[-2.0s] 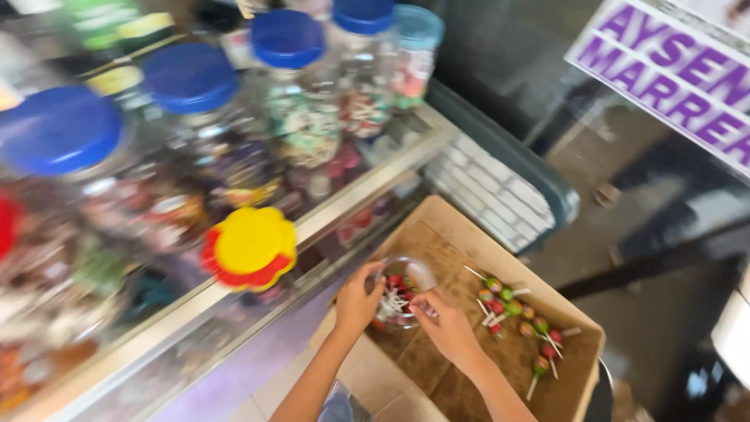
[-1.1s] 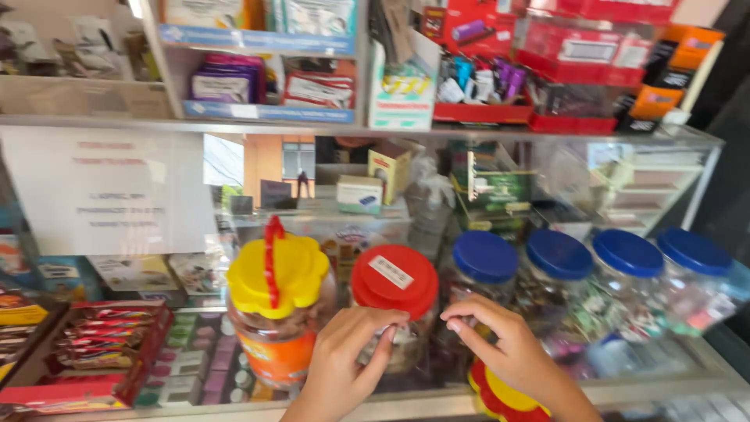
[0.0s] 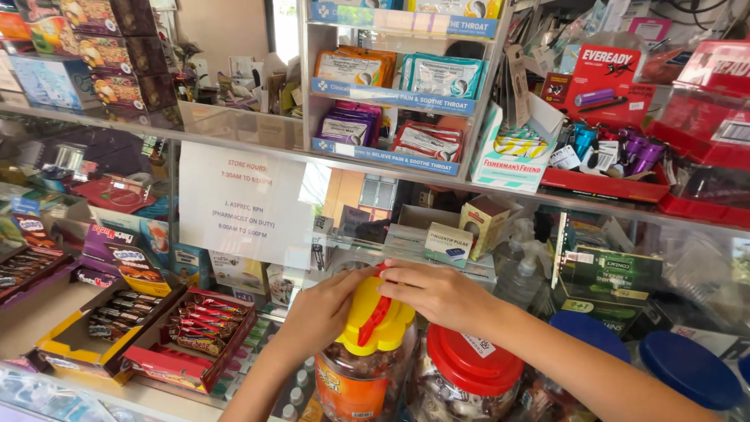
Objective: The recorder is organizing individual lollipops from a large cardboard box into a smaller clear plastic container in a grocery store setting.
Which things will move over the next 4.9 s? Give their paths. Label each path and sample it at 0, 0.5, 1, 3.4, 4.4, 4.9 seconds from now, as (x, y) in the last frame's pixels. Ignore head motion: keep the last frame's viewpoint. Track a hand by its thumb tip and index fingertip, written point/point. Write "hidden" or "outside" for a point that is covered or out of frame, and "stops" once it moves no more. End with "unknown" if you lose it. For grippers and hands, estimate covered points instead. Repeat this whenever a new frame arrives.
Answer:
red handle of yellow jar lid: (381, 305) (395, 327) (388, 318) hidden hidden hidden
left hand: (351, 295)/(371, 269) (345, 308)/(378, 283) (379, 318)/(377, 274) unknown
right hand: (406, 296)/(384, 287) (425, 331)/(401, 315) (400, 330)/(390, 307) unknown

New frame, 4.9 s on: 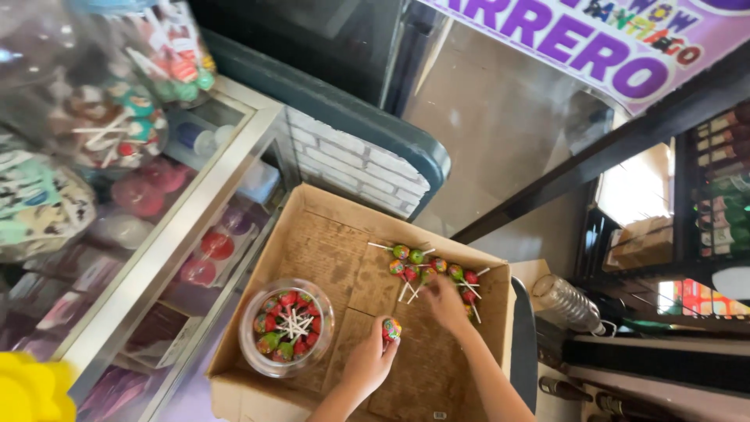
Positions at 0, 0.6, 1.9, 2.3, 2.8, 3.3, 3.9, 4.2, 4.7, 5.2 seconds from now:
clear plastic jar: (286, 327) (286, 327) (286, 327) (286, 327) (286, 327) (286, 327) (286, 327) (315, 265) stops
red lollipop with orange top: (391, 328) (328, 356) hidden hidden outside outside (250, 293) (286, 236) (283, 282) (271, 260)
green lollipop with orange top: (428, 275) (395, 284) hidden hidden outside (279, 346) (363, 245) (355, 251) (358, 252) (314, 242)
left hand: (399, 340)/(389, 319) (332, 364)/(333, 340) unknown
right hand: (422, 289)/(428, 279) (391, 289)/(393, 264) unknown

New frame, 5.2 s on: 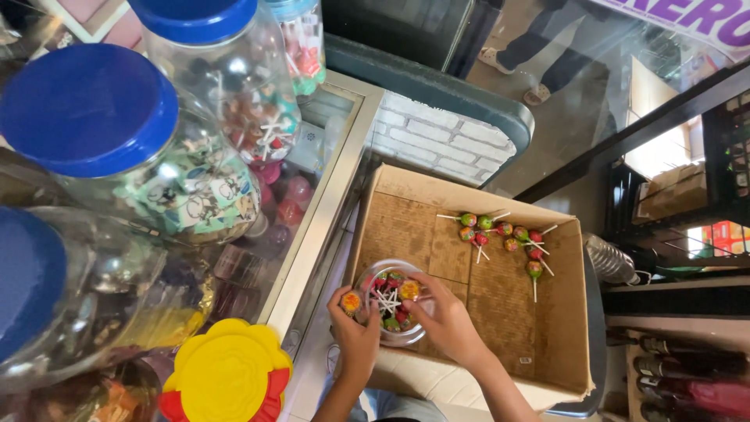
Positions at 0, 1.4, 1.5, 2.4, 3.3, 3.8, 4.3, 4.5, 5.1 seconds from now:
clear plastic jar: (393, 304) (427, 308) (427, 306) (417, 308) (418, 310) (414, 313) (414, 313) (414, 313) (420, 306)
red lollipop with orange top: (350, 302) (409, 266) (410, 261) (374, 282) (378, 283) (360, 275) (420, 262) (433, 271) hidden
green lollipop with orange top: (409, 291) (472, 286) (479, 281) hidden hidden hidden hidden hidden hidden
left hand: (373, 304)/(347, 289) (410, 284)/(409, 252) (413, 282)/(410, 250) (397, 293)/(375, 269) (399, 296)/(377, 271) (375, 282)/(362, 261) (424, 272)/(418, 244) (410, 275)/(412, 246) (401, 291)/(404, 272)
right hand: (407, 305)/(410, 277) (468, 299)/(472, 275) (473, 293)/(478, 271) (399, 295)/(392, 291) (388, 297)/(394, 302) (393, 302)/(398, 313) (424, 290)/(425, 251) (423, 291)/(430, 263) (400, 296)/(406, 282)

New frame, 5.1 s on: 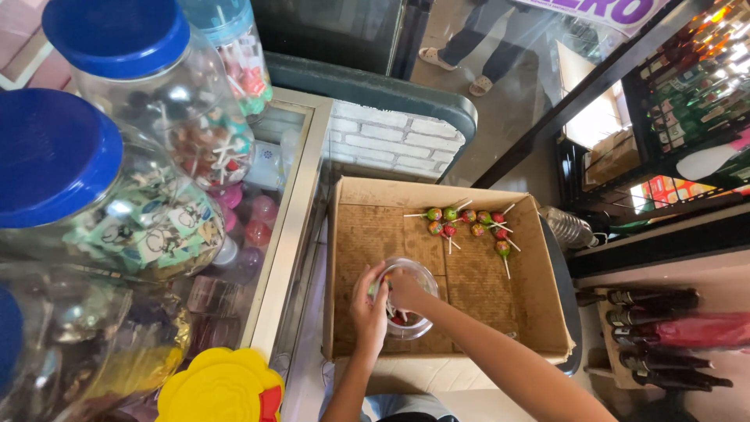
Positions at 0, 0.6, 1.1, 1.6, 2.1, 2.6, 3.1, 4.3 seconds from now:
clear plastic jar: (404, 299) (397, 302) (396, 294) (386, 300) (386, 300) (386, 300) (386, 300) (415, 299)
multicolored lollipop: (435, 227) (435, 227) (435, 227) (435, 227) (435, 227) (442, 219) (482, 204) (373, 291)
red lollipop: (449, 231) (449, 231) (449, 231) (449, 231) (449, 231) (498, 229) (528, 208) hidden
left hand: (383, 288)/(381, 269) (376, 286)/(377, 273) (375, 279)/(375, 266) (459, 239)/(463, 232) (451, 240)/(447, 238) (449, 219)/(437, 215) (489, 211)/(470, 197) (378, 293)/(362, 279)
right hand: (385, 293)/(388, 279) (377, 288)/(379, 282) (381, 287)/(386, 291) (472, 254)/(462, 253) (450, 226)/(456, 212) (490, 240)/(494, 225) (525, 219)/(523, 202) (402, 292)/(402, 285)

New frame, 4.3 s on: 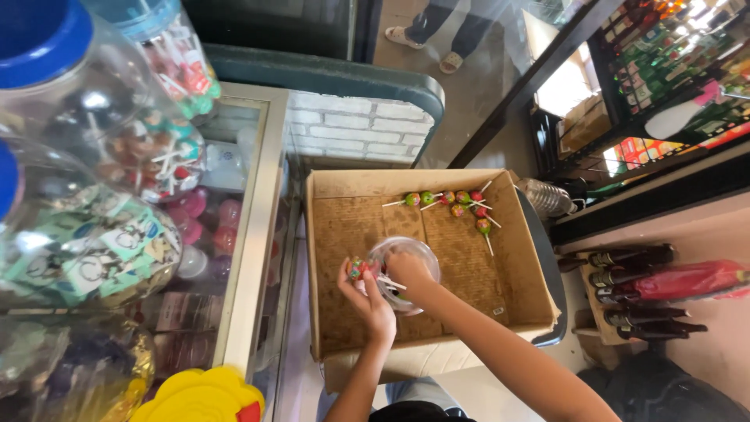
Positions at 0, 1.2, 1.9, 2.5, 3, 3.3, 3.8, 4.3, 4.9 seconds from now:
multicolored lollipop: (357, 270) (352, 246) (406, 229) hidden hidden hidden hidden hidden hidden
left hand: (363, 272)/(346, 260) (359, 243)/(347, 231) (415, 243)/(406, 211) (387, 250)/(392, 237) stops
right hand: (389, 270)/(389, 264) (379, 263)/(380, 259) (408, 237)/(405, 218) (388, 263)/(393, 260) (387, 258)/(393, 250) (380, 253)/(386, 255) (386, 260)/(392, 254) (389, 259)/(391, 260) (387, 261)/(387, 264)

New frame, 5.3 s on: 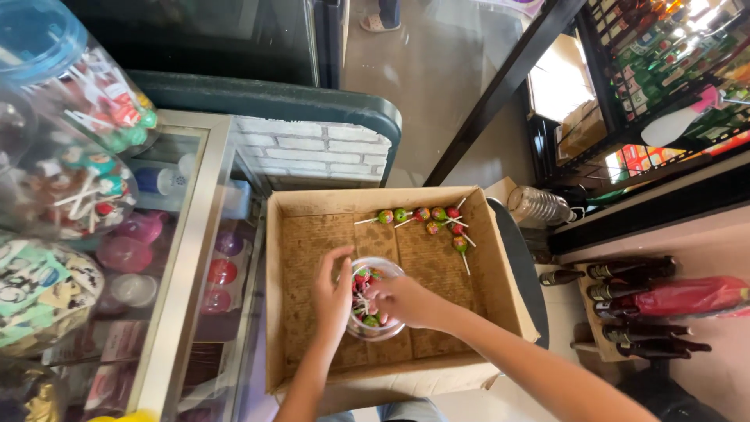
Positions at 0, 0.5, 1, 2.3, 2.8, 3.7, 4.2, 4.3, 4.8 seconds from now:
green and orange lollipop: (384, 217) (384, 217) hidden (342, 221) (357, 265) (352, 284) stops
green lollipop: (400, 216) (400, 216) (400, 216) (429, 237) (385, 286) (380, 276) (378, 272) stops
left hand: (348, 261)/(350, 250) (399, 229)/(397, 221) (390, 222)/(396, 217) (355, 223)/(356, 202) (367, 280)/(361, 259) (368, 287)/(354, 276) stops
right hand: (378, 303)/(371, 303) (438, 234)/(434, 226) (427, 238)/(425, 232) (432, 246)/(431, 224) (384, 304)/(383, 277) (376, 287)/(384, 277) (371, 287)/(377, 281) (372, 286)/(378, 283) (368, 283)/(374, 277)

